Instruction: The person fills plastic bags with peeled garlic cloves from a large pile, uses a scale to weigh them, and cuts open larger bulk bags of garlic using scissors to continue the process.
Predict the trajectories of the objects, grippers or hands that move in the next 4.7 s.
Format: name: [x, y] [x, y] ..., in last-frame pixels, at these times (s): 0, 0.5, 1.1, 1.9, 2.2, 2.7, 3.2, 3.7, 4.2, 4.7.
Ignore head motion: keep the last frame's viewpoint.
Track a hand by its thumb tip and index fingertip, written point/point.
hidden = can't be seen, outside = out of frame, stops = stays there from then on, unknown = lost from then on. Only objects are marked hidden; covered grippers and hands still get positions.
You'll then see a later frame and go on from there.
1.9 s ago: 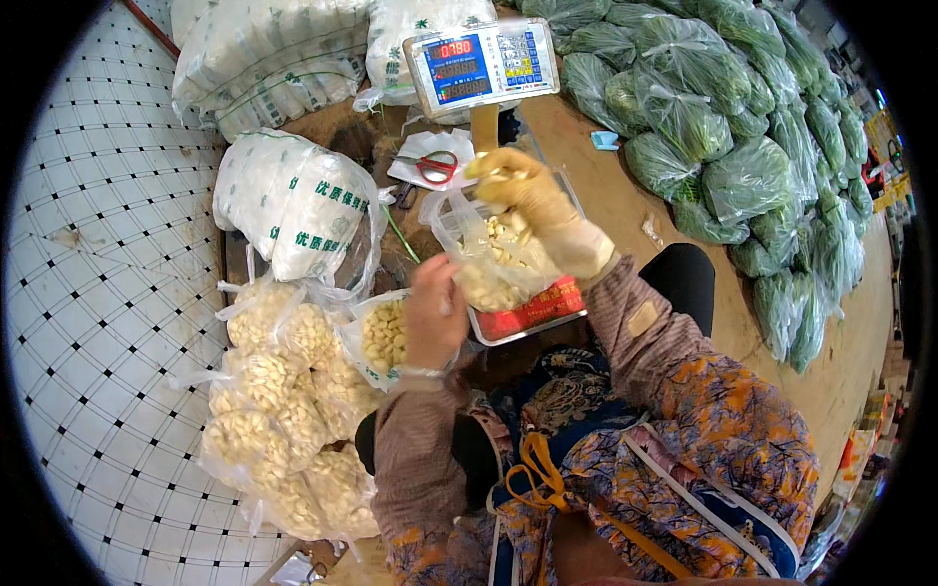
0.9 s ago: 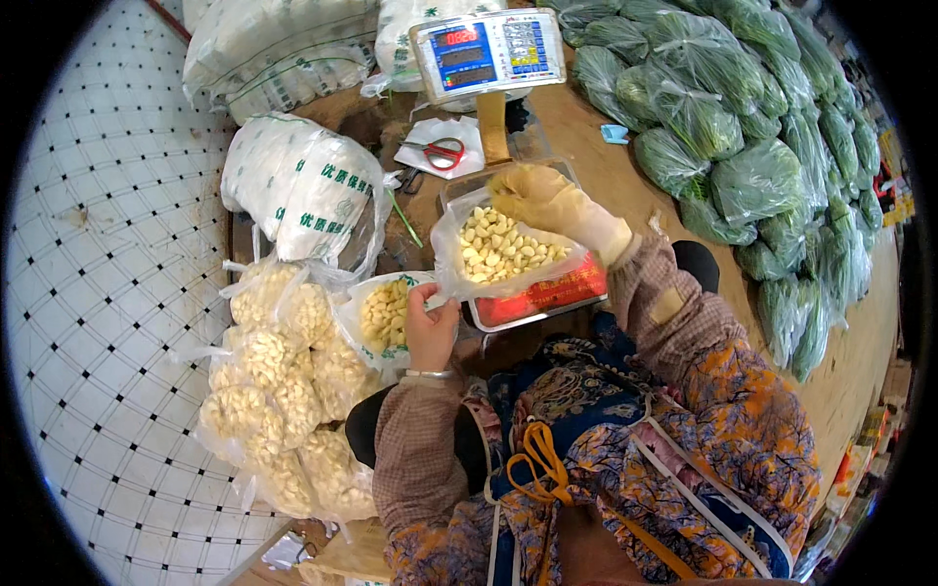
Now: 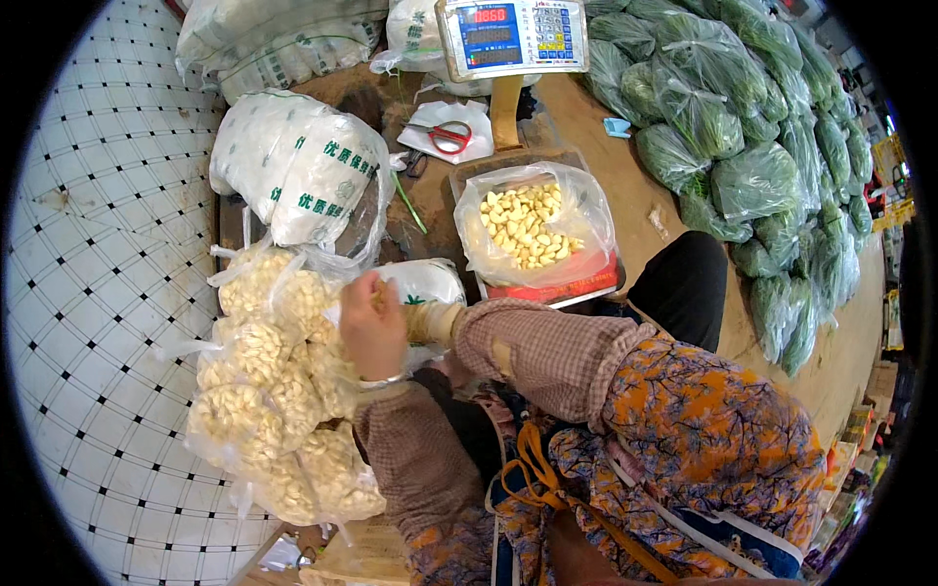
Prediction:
left hand: [398, 287]/[382, 276] [294, 296]/[295, 287] [466, 254]/[455, 232] [508, 237]/[506, 250] [424, 220]/[396, 201] [303, 264]/[304, 262] [240, 280]/[279, 247] [240, 299]/[263, 281] [327, 338]/[341, 296] [367, 422]/[347, 387]
right hand: [396, 330]/[383, 320] [390, 319]/[367, 298] [506, 220]/[507, 209] [546, 265]/[548, 255] [540, 233]/[543, 222] [394, 326]/[387, 309] [385, 318]/[383, 313] [441, 235]/[432, 225] [525, 223]/[519, 187] [778, 220]/[751, 200]

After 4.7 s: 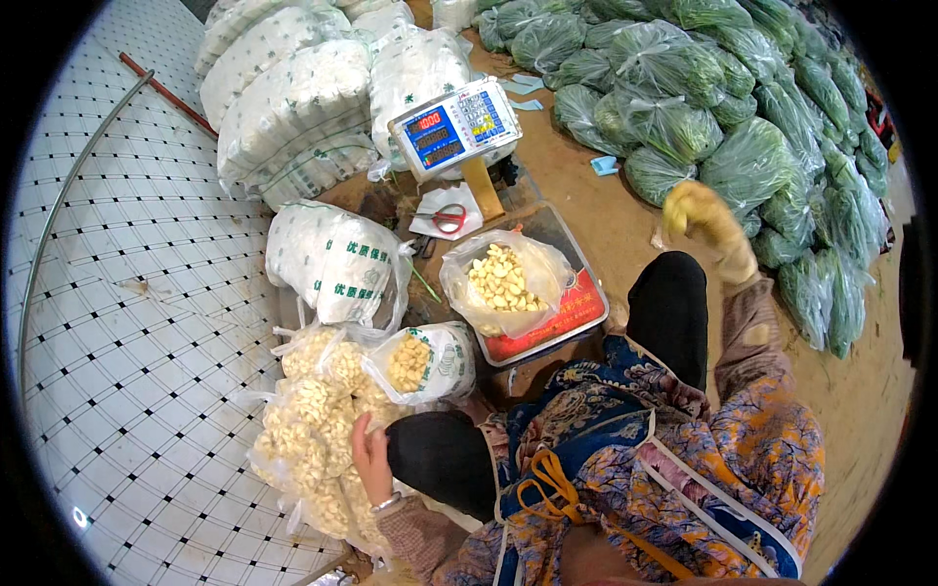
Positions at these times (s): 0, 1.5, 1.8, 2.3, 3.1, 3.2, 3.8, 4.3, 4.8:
clear plastic bag of peeled garlic: [504, 283] [506, 277] [507, 275] [510, 276] [506, 285] [509, 282] [509, 285] [521, 259] [531, 287]
left hand: [374, 435]/[367, 414] [490, 284]/[491, 278] [428, 322]/[413, 324] [468, 324]/[466, 313] [491, 296]/[485, 295] [489, 296]/[484, 294] [476, 290]/[453, 288] [464, 290]/[466, 283] [518, 278]/[517, 265]
right hand: [695, 204]/[665, 198] [542, 264]/[541, 258] [534, 255]/[534, 249] [530, 242]/[524, 230] [505, 292]/[503, 285] [505, 287]/[502, 280] [530, 239]/[532, 210] [547, 219]/[545, 199] [527, 264]/[522, 257]

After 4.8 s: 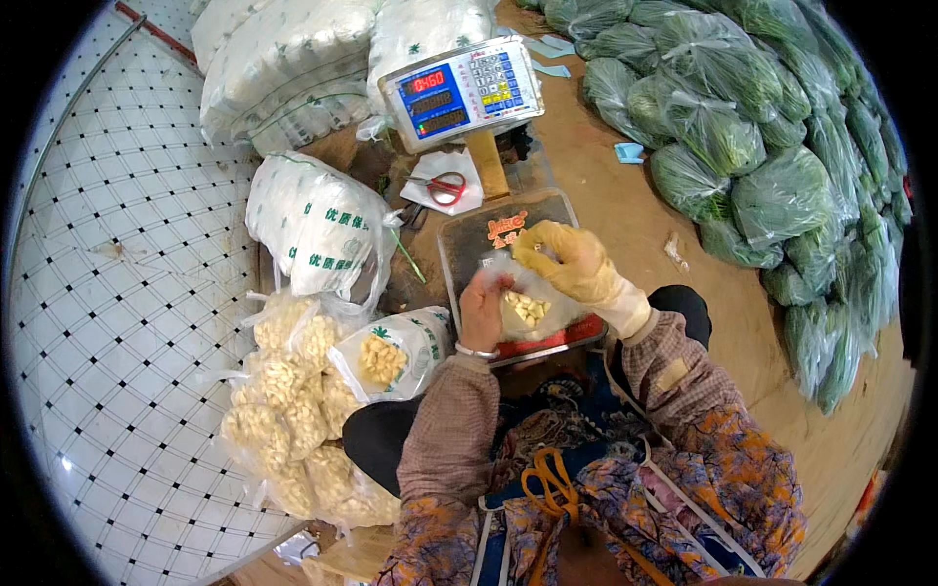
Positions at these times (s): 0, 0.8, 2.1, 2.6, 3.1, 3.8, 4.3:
clear plastic bag of peeled garlic: [523, 300] [528, 321] [527, 309] [528, 316] [528, 317] [525, 309] [263, 465]
left hand: [510, 285]/[511, 269] [497, 288]/[504, 293] [466, 295]/[477, 314] [487, 283]/[511, 287] [526, 298]/[530, 278] [510, 268]/[521, 284] [250, 519]/[275, 521]
right hand: [521, 287]/[517, 275] [522, 308]/[513, 291] [552, 235]/[553, 245] [521, 291]/[523, 292] [531, 298]/[517, 286] [536, 256]/[531, 249] [561, 253]/[552, 249]

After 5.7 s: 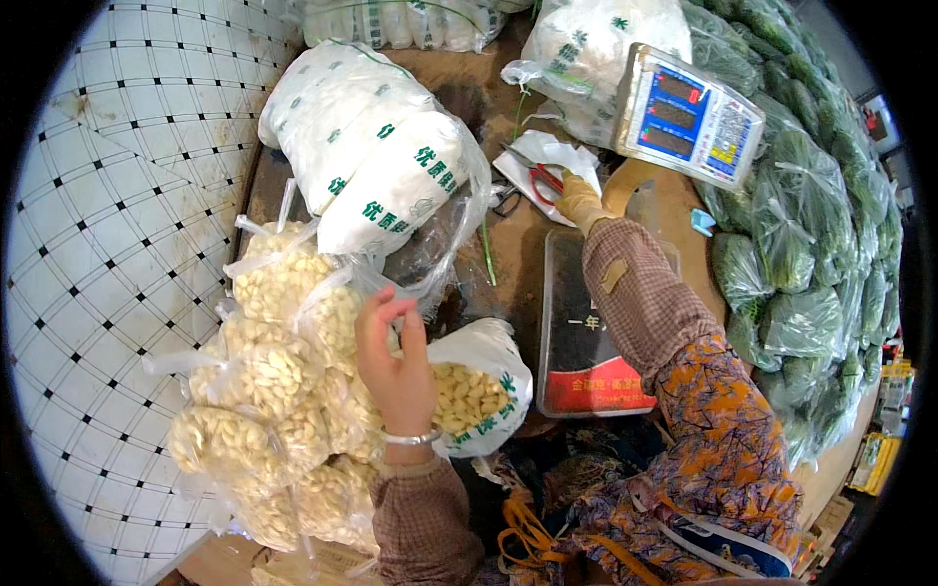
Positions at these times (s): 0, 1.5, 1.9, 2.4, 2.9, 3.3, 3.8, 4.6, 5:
red-handled scissors: [542, 177] hidden hidden hidden [505, 240] stops
thin clear plastic bag: hidden [504, 245] [560, 337] [598, 296] [656, 328] [658, 353] [630, 387] [594, 323] [607, 328]
left hand: [415, 315]/[412, 307] [515, 307]/[509, 292] [541, 332]/[543, 313] [563, 298]/[540, 281] [641, 379]/[626, 378] [639, 390]/[650, 382] [586, 419]/[598, 391] [609, 355]/[607, 332] [619, 378]/[621, 350]
right hand: [557, 196]/[563, 182] [521, 280]/[532, 259] [626, 329]/[587, 361] [664, 326]/[652, 333] [637, 359]/[634, 357] [711, 335]/[708, 327] [695, 348]/[701, 326] [694, 320]/[703, 296] [627, 317]/[628, 291]

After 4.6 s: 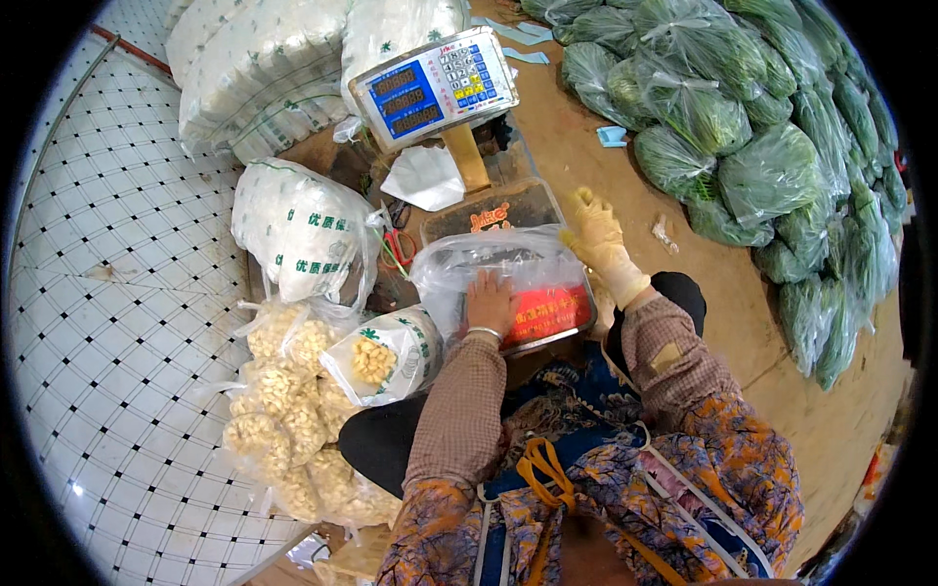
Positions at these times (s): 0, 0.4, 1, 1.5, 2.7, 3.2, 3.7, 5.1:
open white garlic bag with green print: [384, 357] [384, 357] [379, 359] [395, 386] [508, 309] [512, 301] [523, 299] [521, 299]
thin clear plastic bag: [495, 275] [500, 275] [507, 261] [507, 261] [488, 259] stops
left hand: [519, 296]/[510, 278] [528, 313]/[519, 288] [356, 372]/[354, 368] [352, 347]/[357, 343] [446, 337]/[435, 334] [479, 313]/[480, 316] [499, 286]/[513, 282] [461, 259]/[448, 276]
right hand: [562, 231]/[561, 206] [510, 258]/[505, 236] [406, 333]/[397, 316] [457, 384]/[447, 381] [519, 254]/[524, 235] [537, 283]/[541, 287] [543, 271]/[528, 282] [549, 255]/[546, 249]

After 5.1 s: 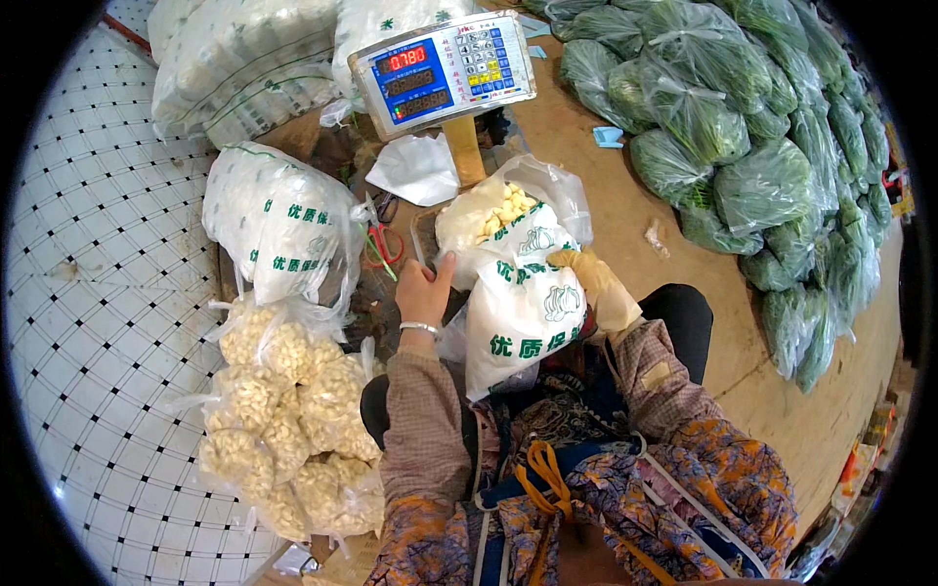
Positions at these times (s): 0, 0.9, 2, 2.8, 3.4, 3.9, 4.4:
open white garlic bag with green print: [520, 308] [533, 325] [323, 374] [342, 352] [344, 348] [325, 346] [339, 357]
left hand: [457, 264]/[440, 281] [463, 331]/[467, 333] [262, 384]/[266, 346] [322, 367]/[287, 348] [352, 363]/[335, 350] [348, 358]/[341, 355] [500, 311]/[480, 287]
right hand: [551, 262]/[544, 254] [567, 280]/[557, 259] [395, 398]/[384, 368] [507, 273]/[497, 240] [491, 224]/[495, 210] [336, 342]/[334, 326] [546, 213]/[566, 174]

